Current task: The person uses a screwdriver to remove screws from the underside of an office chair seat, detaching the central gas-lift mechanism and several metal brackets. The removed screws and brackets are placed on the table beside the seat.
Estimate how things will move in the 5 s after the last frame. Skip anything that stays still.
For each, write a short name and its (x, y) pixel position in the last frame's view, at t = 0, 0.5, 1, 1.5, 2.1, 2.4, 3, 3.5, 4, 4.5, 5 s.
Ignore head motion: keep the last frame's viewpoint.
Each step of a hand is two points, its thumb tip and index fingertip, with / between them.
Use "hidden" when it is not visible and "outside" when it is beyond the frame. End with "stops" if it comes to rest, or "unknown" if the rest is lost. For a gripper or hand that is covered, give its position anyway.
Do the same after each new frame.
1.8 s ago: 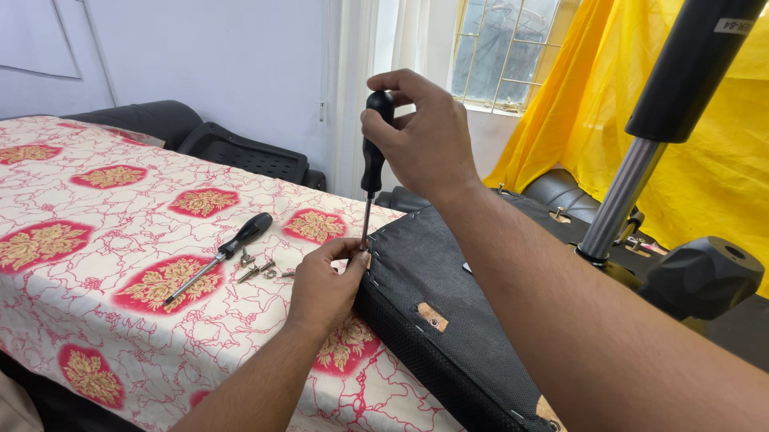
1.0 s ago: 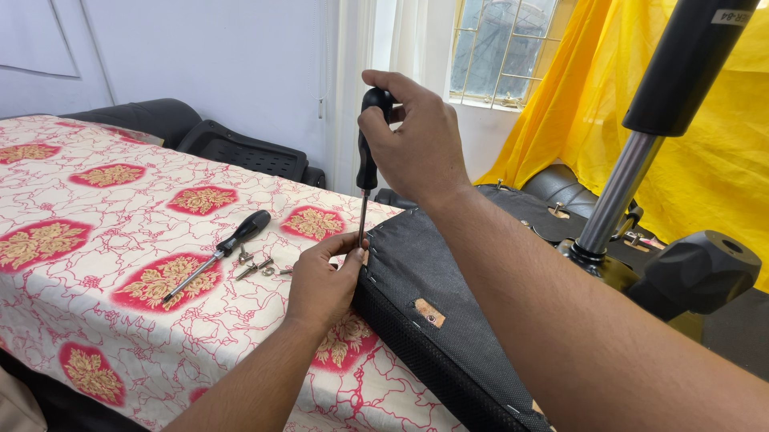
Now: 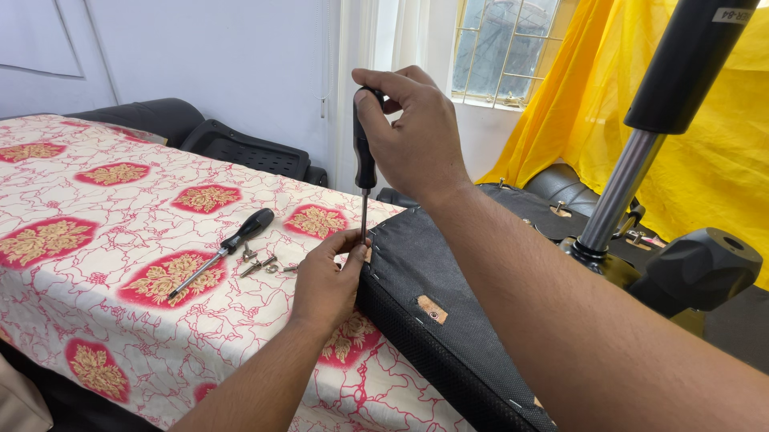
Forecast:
right hand: (361, 94)/(357, 78) (368, 98)/(363, 78) (365, 104)/(361, 81) (376, 102)/(370, 66) (381, 103)/(375, 72) (363, 108)/(366, 81) (360, 116)/(371, 78) (362, 113)/(365, 75) (358, 105)/(363, 80) (361, 93)/(362, 70) (376, 101)/(375, 82)

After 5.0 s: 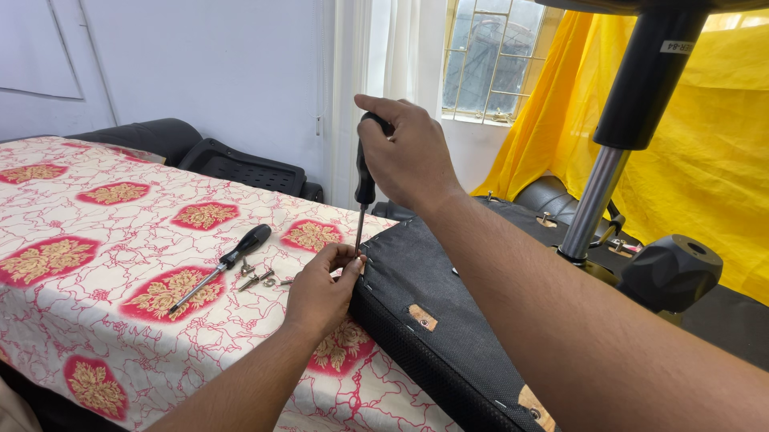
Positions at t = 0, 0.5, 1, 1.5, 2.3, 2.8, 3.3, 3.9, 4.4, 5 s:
left hand: (360, 260)/(357, 258) (365, 259)/(348, 258) (358, 262)/(356, 252) (354, 261)/(352, 250) (355, 258)/(340, 251) (353, 261)/(338, 248) (355, 263)/(342, 246) (355, 264)/(352, 253) stops
right hand: (363, 123)/(363, 105) (361, 128)/(361, 95) (371, 121)/(367, 92) (362, 118)/(362, 93) (357, 109)/(352, 87) (365, 113)/(351, 95) (363, 115)/(349, 95) (349, 120)/(347, 97) (354, 127)/(344, 106) (347, 128)/(350, 84)

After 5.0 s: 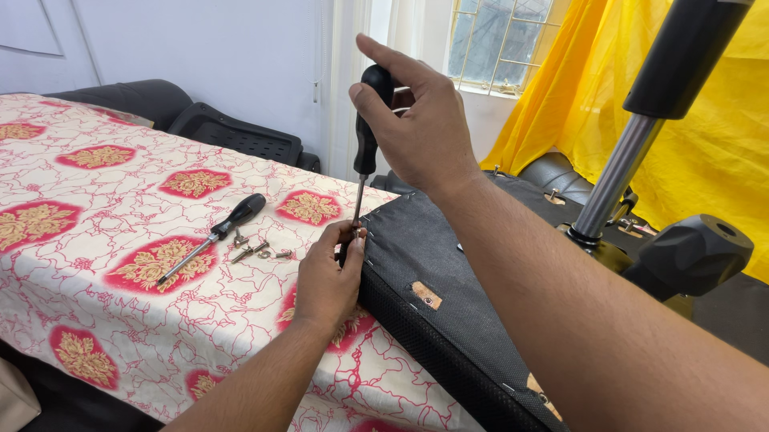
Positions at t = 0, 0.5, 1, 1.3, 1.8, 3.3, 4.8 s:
black-handled screwdriver: (367, 148) (370, 145) (366, 148) (365, 148) (369, 151) (367, 197) (371, 197)
left hand: (359, 239)/(358, 231) (357, 239)/(355, 231) (362, 239)/(359, 229) (360, 238)/(355, 230) (361, 240)/(352, 222) (373, 232)/(359, 222) (363, 239)/(343, 213)
right hand: (359, 91)/(363, 41) (364, 100)/(363, 58) (360, 101)/(357, 58) (357, 99)/(358, 59) (364, 116)/(372, 46) (398, 202)/(412, 211) (405, 198)/(415, 208)

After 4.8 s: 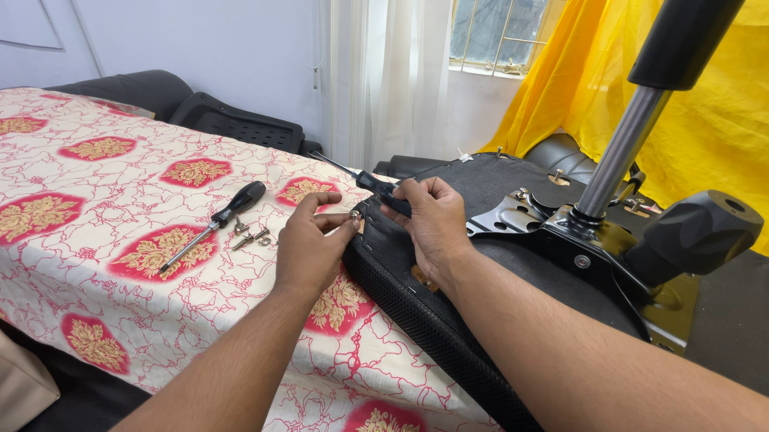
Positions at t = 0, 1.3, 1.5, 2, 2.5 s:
left hand: (359, 224)/(339, 198) (360, 218)/(354, 209) (363, 219)/(350, 215) (359, 219)/(360, 210) (365, 212)/(349, 216)

